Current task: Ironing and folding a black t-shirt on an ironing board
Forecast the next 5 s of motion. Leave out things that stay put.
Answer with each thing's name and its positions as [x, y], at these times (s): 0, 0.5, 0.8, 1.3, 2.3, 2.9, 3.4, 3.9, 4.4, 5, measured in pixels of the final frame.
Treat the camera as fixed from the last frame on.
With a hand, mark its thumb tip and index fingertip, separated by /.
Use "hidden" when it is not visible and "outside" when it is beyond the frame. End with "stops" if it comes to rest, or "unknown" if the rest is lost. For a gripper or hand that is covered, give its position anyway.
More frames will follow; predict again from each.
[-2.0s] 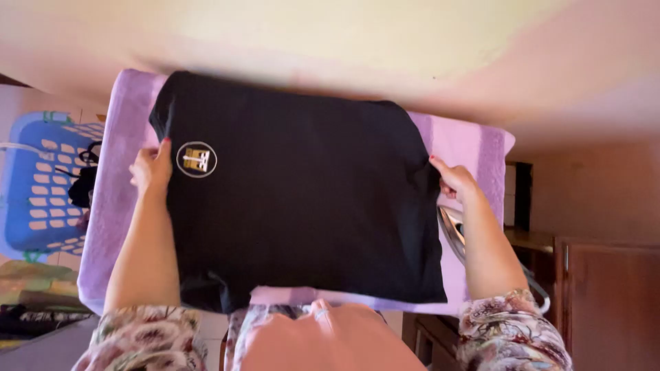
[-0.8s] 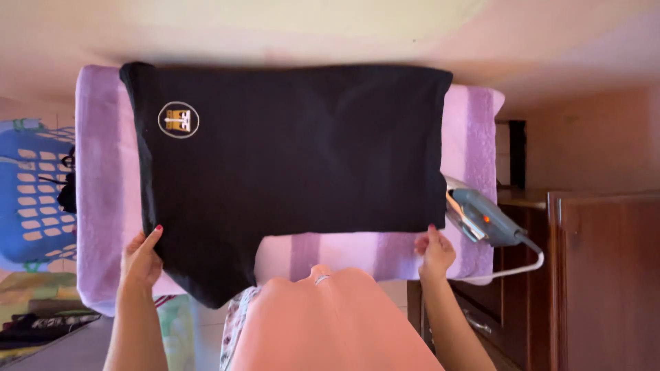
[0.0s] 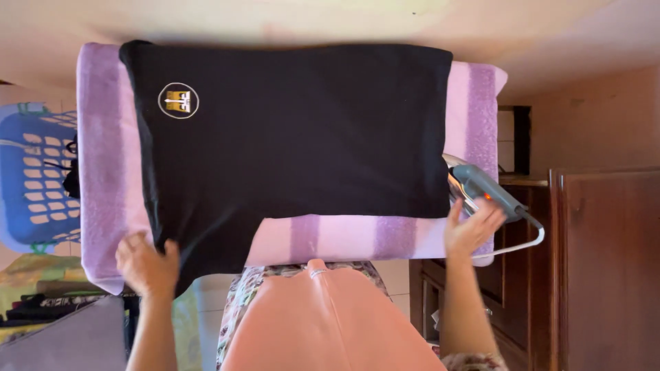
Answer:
black t-shirt with round logo: [294, 134] [294, 134] [294, 134] [294, 134] [287, 128] [287, 119] [291, 127] [291, 127] [291, 127] [295, 123]
grey-blue clothes iron: [481, 191] [472, 174] [411, 207] [405, 195] [402, 206] [443, 180] [450, 126] [378, 111] [311, 165] [251, 175]
left hand: [170, 246]/[145, 235] [359, 230]/[374, 203] [325, 201]/[323, 170] [316, 203]/[310, 173] [415, 178]/[422, 178] [428, 99]/[424, 107] [366, 104]/[376, 81] [282, 181]/[266, 155] [198, 184]/[173, 171] [164, 144]/[187, 150]
right hand: [458, 193]/[477, 200] [464, 155]/[490, 164] [369, 217]/[388, 202] [369, 225]/[385, 209] [353, 236]/[352, 222] [385, 204]/[398, 191] [396, 144]/[415, 136] [362, 120]/[382, 109] [310, 174]/[334, 161] [269, 172]/[296, 152]

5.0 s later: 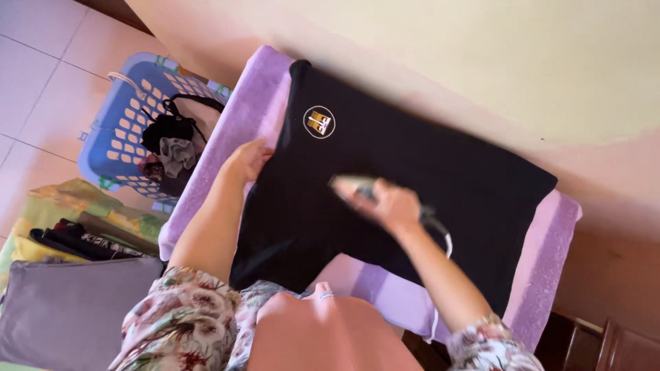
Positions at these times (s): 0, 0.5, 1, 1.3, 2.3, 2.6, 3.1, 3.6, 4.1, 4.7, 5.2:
black t-shirt with round logo: [392, 173] [392, 166] [381, 180] [381, 185] [376, 200] [373, 200] [363, 186] [348, 187] [366, 176] [355, 193] [352, 191]
grey-blue clothes iron: [373, 199] [370, 186] [322, 170] [297, 155] [286, 198] [291, 183] [327, 214] [345, 223] [371, 202] [287, 176] [309, 226]
left hand: [268, 139]/[280, 152] [260, 144]/[251, 144] [266, 135]/[260, 127] [284, 191]/[267, 185] [248, 237]/[249, 238] [257, 254]/[248, 254] [300, 272]/[299, 267] [285, 262]/[279, 261] [253, 186]/[245, 188] [245, 200]/[239, 199] [237, 215]/[228, 215]
right hand: [355, 202]/[379, 196] [357, 179]/[382, 178] [310, 165]/[330, 160] [285, 149]/[307, 141] [275, 201]/[290, 186] [271, 186]/[295, 175] [319, 220]/[338, 207] [337, 223]/[360, 215] [363, 195]/[385, 193] [273, 173]/[293, 157] [298, 236]/[316, 220]

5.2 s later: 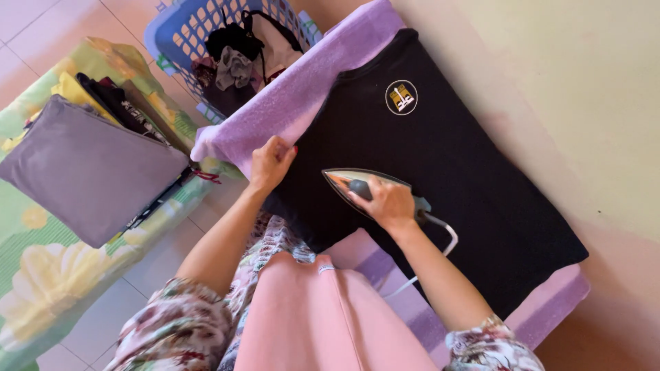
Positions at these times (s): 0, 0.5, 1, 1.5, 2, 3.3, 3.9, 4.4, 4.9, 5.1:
black t-shirt with round logo: [433, 175] [422, 178] [441, 170] [430, 180] [454, 172] [476, 176] stops
grey-blue clothes iron: [366, 192] [331, 172] [389, 185] [452, 174] [384, 127] [494, 225] [518, 248] [468, 291] [523, 294] [543, 291]
left hand: [294, 153]/[286, 150] [261, 184]/[253, 173] [304, 165]/[309, 153] [325, 100]/[322, 84] [327, 99]/[346, 75] [420, 184]/[436, 163] [435, 212]/[453, 191] [436, 212]/[449, 188] [400, 175]/[409, 149] [377, 148]/[374, 117]
right hand: [353, 197]/[375, 189] [317, 179]/[337, 166] [373, 184]/[397, 182] [448, 164]/[470, 174] [369, 122]/[392, 126] [480, 226]/[500, 232] [510, 240]/[532, 246] [461, 288]/[475, 289] [533, 281]/[546, 301] [553, 278]/[565, 298]

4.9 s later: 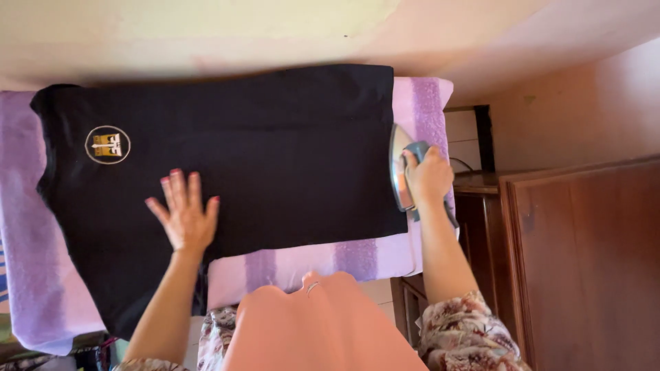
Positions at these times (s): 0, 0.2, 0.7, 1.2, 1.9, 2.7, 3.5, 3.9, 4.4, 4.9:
black t-shirt with round logo: [225, 163] [225, 163] [225, 163] [233, 177] [232, 227] [206, 201] [189, 157] stops
grey-blue clothes iron: [410, 170] [421, 151] [431, 152] [431, 152] [431, 152] [431, 152] [431, 152] [412, 141] [341, 226] [335, 137]
left hand: [214, 200]/[194, 175] [168, 204]/[136, 187] [106, 215]/[73, 227] [85, 248]/[87, 247] [121, 338]/[120, 338] [191, 140]/[197, 102] [218, 143]/[204, 110] [339, 247]/[351, 218] [289, 128]/[290, 104] [275, 211]/[277, 183]
right hand: [404, 154]/[429, 158] [415, 136]/[438, 140] [396, 193]/[412, 176] [409, 222]/[419, 214] [412, 282]/[421, 275] [363, 108]/[348, 84] [286, 222]/[278, 188] [404, 137]/[435, 123] [328, 245]/[345, 223] [319, 143]/[350, 141]

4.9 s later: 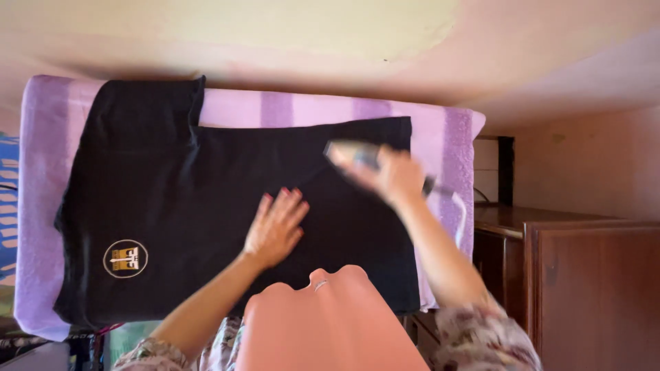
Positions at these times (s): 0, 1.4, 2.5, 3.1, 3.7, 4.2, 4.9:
black t-shirt with round logo: [232, 211] [232, 211] [246, 231] [243, 237] [253, 240] [237, 215] [248, 238]
grey-blue clothes iron: [371, 165] [267, 208] [185, 189] [120, 190] [148, 228] [230, 253] [122, 215]
left hand: [299, 232]/[305, 204] [148, 190]/[133, 170] [112, 156]/[108, 152] [110, 230]/[95, 224] [99, 250]/[79, 243] [85, 258]/[65, 252] [86, 262]/[59, 260]
right hand: [354, 169]/[384, 168] [253, 232]/[281, 207] [176, 201]/[208, 177] [112, 198]/[146, 178] [142, 240]/[170, 213] [231, 282]/[233, 248] [116, 226]/[152, 196]

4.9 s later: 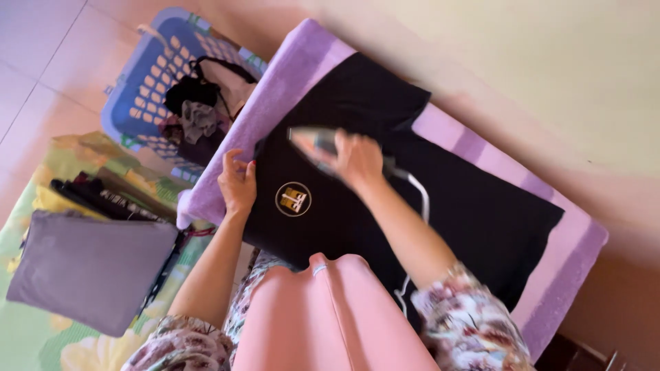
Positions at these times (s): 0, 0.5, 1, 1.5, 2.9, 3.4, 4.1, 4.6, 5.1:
black t-shirt with round logo: [371, 222] [385, 213] [385, 213] [385, 213] [360, 187] [361, 194] [383, 191] [398, 203] [398, 203]
grey-blue clothes iron: [330, 151] [426, 184] [412, 252] [460, 220] [525, 208] [541, 243] [487, 301] [474, 254] [450, 227]
left hand: [252, 166]/[241, 153] [341, 183]/[343, 158] [354, 183]/[357, 157] [393, 193]/[402, 169] [502, 330]/[502, 307] [466, 348]/[461, 349] [429, 325]/[421, 324] [381, 237]/[393, 214] [280, 173]/[271, 150]
right hand: [315, 156]/[343, 147] [410, 188]/[439, 182] [395, 273]/[414, 251] [444, 233]/[455, 220] [508, 215]/[517, 201] [525, 242]/[541, 244] [472, 325]/[482, 306] [456, 255]/[473, 256] [439, 222]/[460, 225]

